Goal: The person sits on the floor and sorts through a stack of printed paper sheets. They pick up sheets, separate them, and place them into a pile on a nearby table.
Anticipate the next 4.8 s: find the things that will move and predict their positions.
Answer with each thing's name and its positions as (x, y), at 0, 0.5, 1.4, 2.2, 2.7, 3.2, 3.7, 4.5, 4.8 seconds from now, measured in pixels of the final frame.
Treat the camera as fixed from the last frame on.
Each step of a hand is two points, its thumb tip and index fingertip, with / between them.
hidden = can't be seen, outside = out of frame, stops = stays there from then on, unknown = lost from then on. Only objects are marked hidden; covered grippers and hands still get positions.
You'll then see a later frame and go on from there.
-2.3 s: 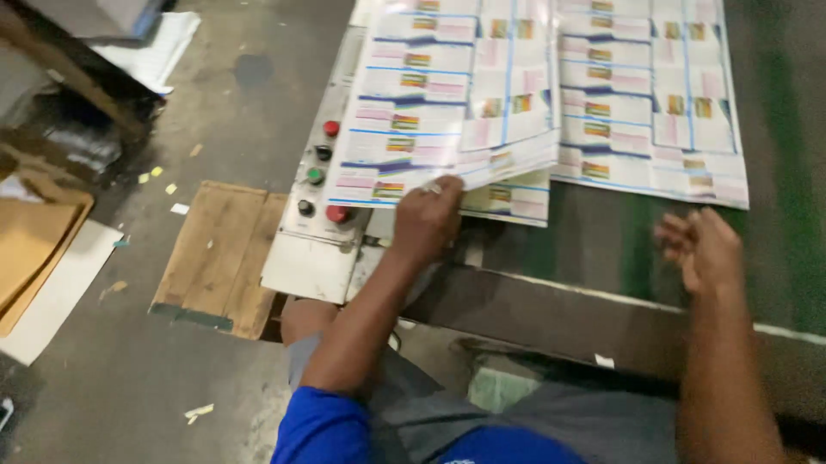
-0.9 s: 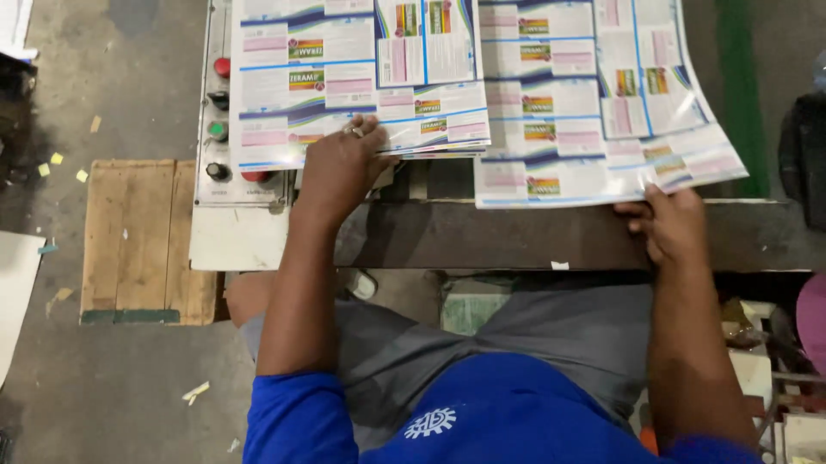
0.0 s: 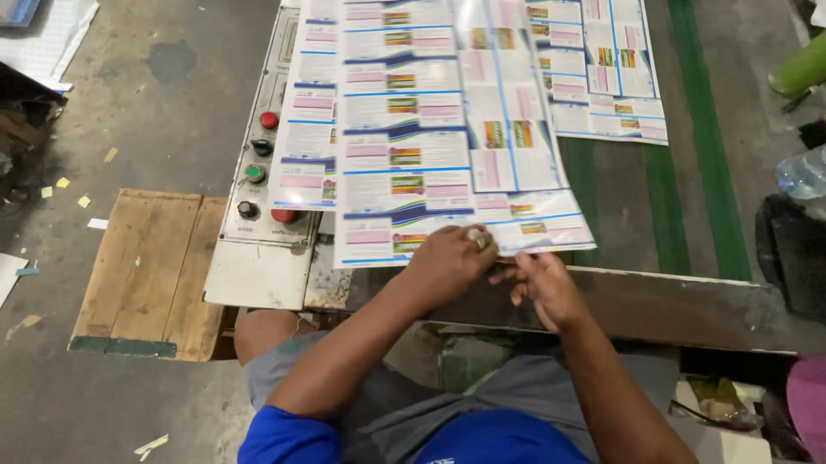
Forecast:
printed label sheet: (449, 122) (597, 174) (597, 135) (646, 102) hidden hidden hidden hidden hidden
printed label sheet: (310, 110) (310, 110) (404, 112) (538, 165) (615, 193) (607, 149) (639, 122) hidden hidden
printed label sheet: hidden hidden hidden (362, 112) (409, 112) (416, 113) (465, 131) (629, 198) (624, 202)
printed label sheet: hidden hidden hidden hidden hidden hidden (324, 145) (421, 123) (419, 122)
left hand: (481, 263)/(487, 252) (436, 224)/(425, 176) (409, 187)/(410, 182) (465, 225)/(461, 202) (411, 192)/(414, 190) (421, 201)/(421, 196) (485, 237)/(498, 218) (429, 203)/(427, 188) (420, 186)/(421, 181)
right hand: (521, 257)/(506, 249) (654, 290)/(651, 277) (639, 213)/(632, 204) (617, 264)/(615, 255) (673, 304)/(669, 299) (658, 232)/(652, 226) (553, 263)/(546, 238) (695, 316)/(690, 307) (690, 318)/(682, 309)

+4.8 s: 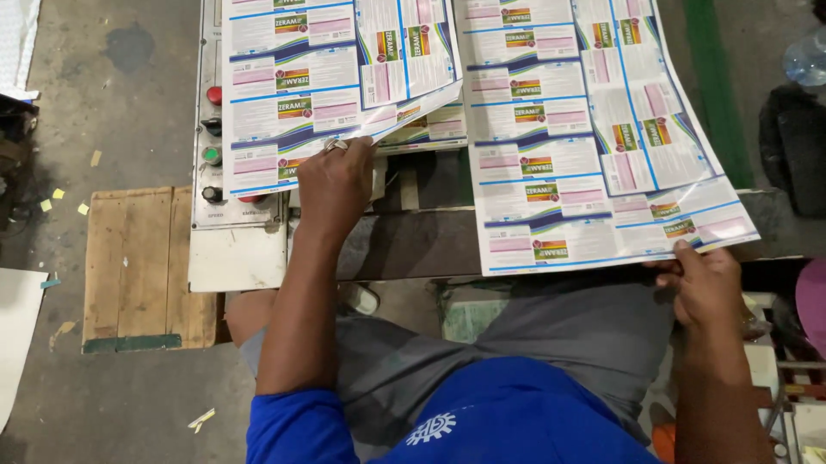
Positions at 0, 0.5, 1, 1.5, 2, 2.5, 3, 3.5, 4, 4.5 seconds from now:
printed label sheet: (594, 129) (573, 65) (583, 13) (583, 13) hidden hidden hidden hidden hidden hidden
printed label sheet: (338, 80) (334, 84) (374, 91) (470, 115) (593, 124) (564, 76) (561, 5) (561, 5) hidden hidden
printed label sheet: hidden hidden (228, 89) (228, 89) (228, 89) (334, 75) (341, 72) (446, 105) (593, 125) (567, 81)
printed label sheet: hidden hidden hidden hidden hidden hidden (209, 95) (209, 95) (209, 95) (310, 72)
left hand: (369, 150)/(368, 145) (380, 160)/(376, 159) (458, 206)/(457, 188) (399, 167)/(392, 146) (382, 164)/(366, 135) (370, 159)/(370, 163) (425, 186)/(426, 169) (414, 174)/(407, 155) (388, 166)/(366, 127) (360, 151)/(362, 151)
right hand: (679, 241)/(671, 232) (640, 132)/(633, 129) (519, 212)/(511, 196) (606, 198)/(603, 189) (685, 238)/(682, 230) (631, 152)/(627, 144) (552, 187)/(547, 170) (579, 191)/(576, 184) (684, 238)/(680, 228) (633, 178)/(626, 172)

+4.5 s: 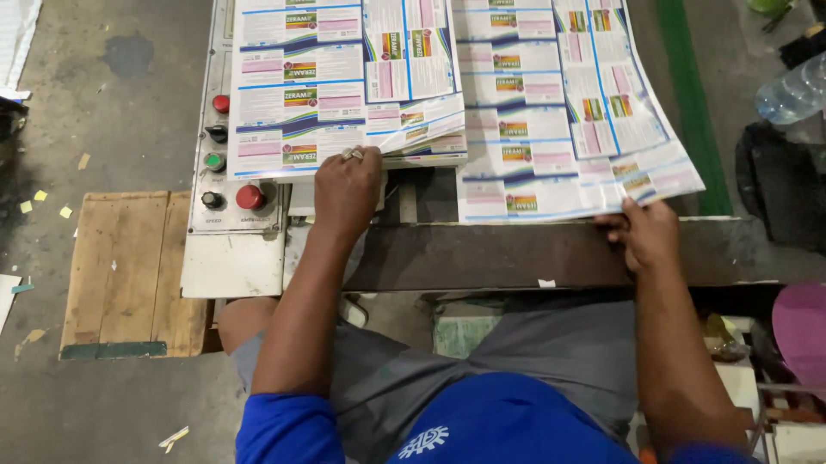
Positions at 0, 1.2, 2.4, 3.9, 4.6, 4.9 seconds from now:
printed label sheet: (568, 103) (586, 12) hidden hidden hidden hidden
printed label sheet: (346, 77) (467, 121) (590, 89) outside hidden hidden
printed label sheet: hidden (288, 87) (346, 71) (474, 65) (571, 31) outside
printed label sheet: hidden hidden hidden (311, 43) (380, 41) (379, 40)
left hand: (368, 160)/(370, 160) (414, 183)/(407, 163) (375, 165)/(376, 154) (489, 212)/(490, 191) (388, 180)/(389, 155) (385, 173)/(390, 157)
right hand: (627, 198)/(620, 192) (594, 214)/(592, 207) (650, 201)/(647, 193) (537, 203)/(528, 197) (604, 135)/(598, 128) (583, 75)/(577, 72)

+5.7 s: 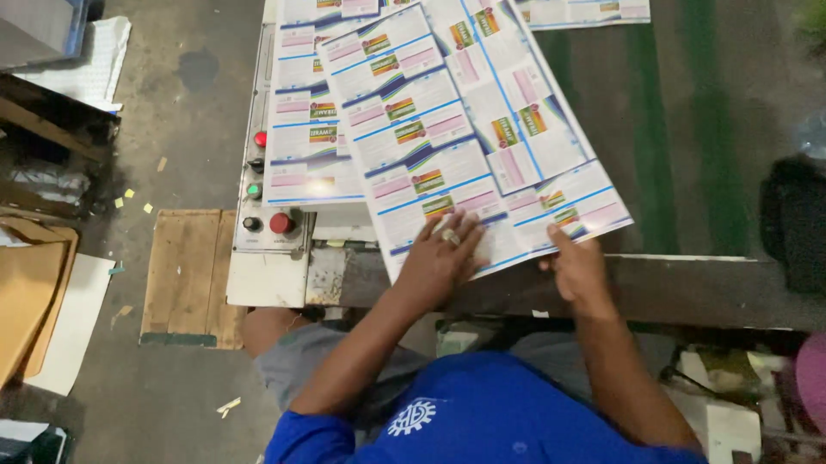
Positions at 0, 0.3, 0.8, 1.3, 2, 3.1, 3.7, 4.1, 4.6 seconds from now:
printed label sheet: (465, 135) (590, 129) (564, 77) (573, 34) hidden hidden hidden hidden hidden
printed label sheet: (307, 110) (307, 110) (364, 95) (394, 95) (584, 126) (542, 20) (542, 20) hidden hidden
printed label sheet: hidden hidden hidden (279, 128) (279, 128) (408, 128) (521, 154) (594, 150) (572, 110)
printed label sheet: hidden hidden hidden hidden hidden (265, 112) (265, 112) (361, 127) (381, 112)
left hand: (481, 263)/(480, 227) (403, 213)/(379, 171) (376, 205)/(371, 188) (423, 226)/(428, 207) (400, 219)/(375, 179) (461, 251)/(466, 228) (398, 226)/(363, 182) (363, 205)/(368, 190) (367, 204)/(369, 195)
right hand: (552, 227)/(550, 214) (647, 238)/(654, 224) (606, 149)/(608, 142) (536, 205)/(532, 190) (642, 247)/(641, 240) (507, 243)/(498, 232) (635, 242)/(636, 232) (670, 262)/(667, 255) (622, 205)/(619, 197)

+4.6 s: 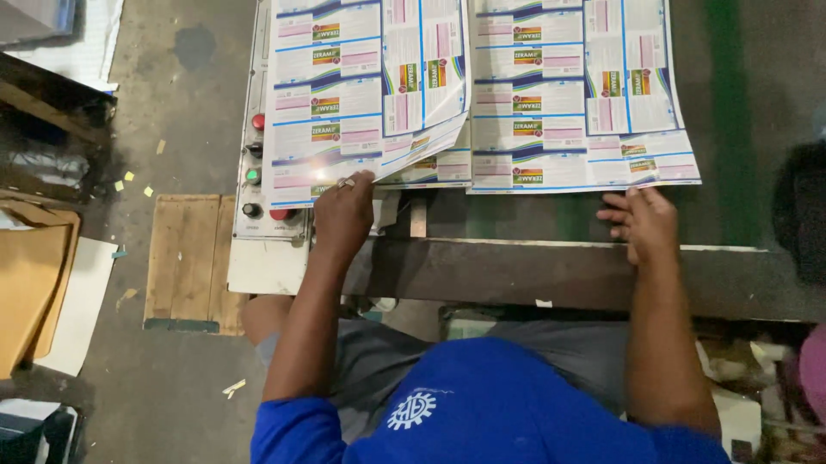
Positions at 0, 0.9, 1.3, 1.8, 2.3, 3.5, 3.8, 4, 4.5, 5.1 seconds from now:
printed label sheet: (581, 88) (635, 32) hidden hidden hidden hidden hidden hidden hidden hidden
printed label sheet: (368, 88) (519, 138) (621, 147) (620, 120) (572, 51) outside hidden hidden hidden hidden
printed label sheet: hidden (351, 108) (351, 108) (353, 114) (324, 106) (464, 168) (569, 132) (581, 124) (570, 30) outside
printed label sheet: hidden hidden hidden hidden hidden (263, 103) (263, 103) (263, 103) (332, 66) (372, 78)
left hand: (365, 185)/(367, 177) (410, 200)/(401, 173) (376, 193)/(378, 168) (374, 188)/(375, 181) (373, 192)/(375, 184) (416, 206)/(403, 173) (402, 207)/(367, 159) (387, 189)/(374, 161) (374, 185)/(378, 175) (436, 213)/(444, 190)
right hand: (630, 189)/(628, 180) (616, 229)/(615, 221) (691, 261)/(686, 250) (681, 235)/(681, 226) (625, 120)/(619, 112) (601, 226)/(601, 217) (665, 233)/(664, 224) (655, 228)/(660, 216) (614, 99)/(614, 91) (510, 215)/(504, 198)

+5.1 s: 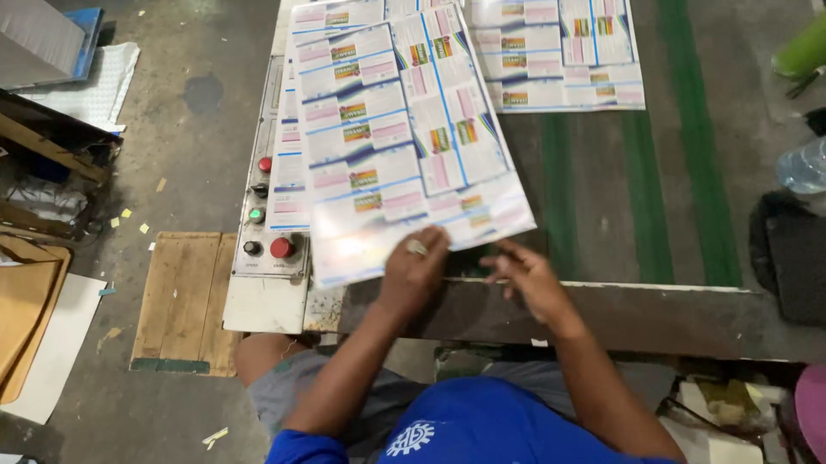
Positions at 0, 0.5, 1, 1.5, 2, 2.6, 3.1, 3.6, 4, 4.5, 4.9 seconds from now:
printed label sheet: (407, 144) (504, 178) (569, 148) (564, 90) (581, 75) hidden hidden hidden hidden hidden hidden
printed label sheet: (289, 142) (289, 142) (379, 148) (372, 145) (425, 188) (580, 179) (563, 140) (567, 97) (567, 97) hidden hidden
printed label sheet: hidden hidden hidden hidden (295, 150) (295, 150) (365, 133) (375, 140) (455, 176) (584, 183) (570, 148)
printed label sheet: hidden hidden hidden hidden hidden hidden hidden (253, 215) (253, 215) (253, 215) (384, 175)
left hand: (437, 255)/(445, 234) (425, 249)/(425, 226) (394, 232)/(389, 210) (390, 228)/(385, 221) (465, 273)/(472, 253) (410, 237)/(387, 200) (386, 232)/(386, 212) (406, 251)/(411, 228) (473, 285)/(475, 258) (408, 242)/(386, 206) (391, 225)/(390, 215)
right hand: (505, 259)/(499, 242) (595, 266)/(595, 256) (618, 247)/(615, 239) (606, 171)/(602, 164) (509, 269)/(499, 257) (657, 284)/(662, 270) (617, 210)/(620, 199) (560, 235)/(557, 221) (544, 264)/(542, 253) (651, 299)/(652, 288) (619, 237)/(622, 227)

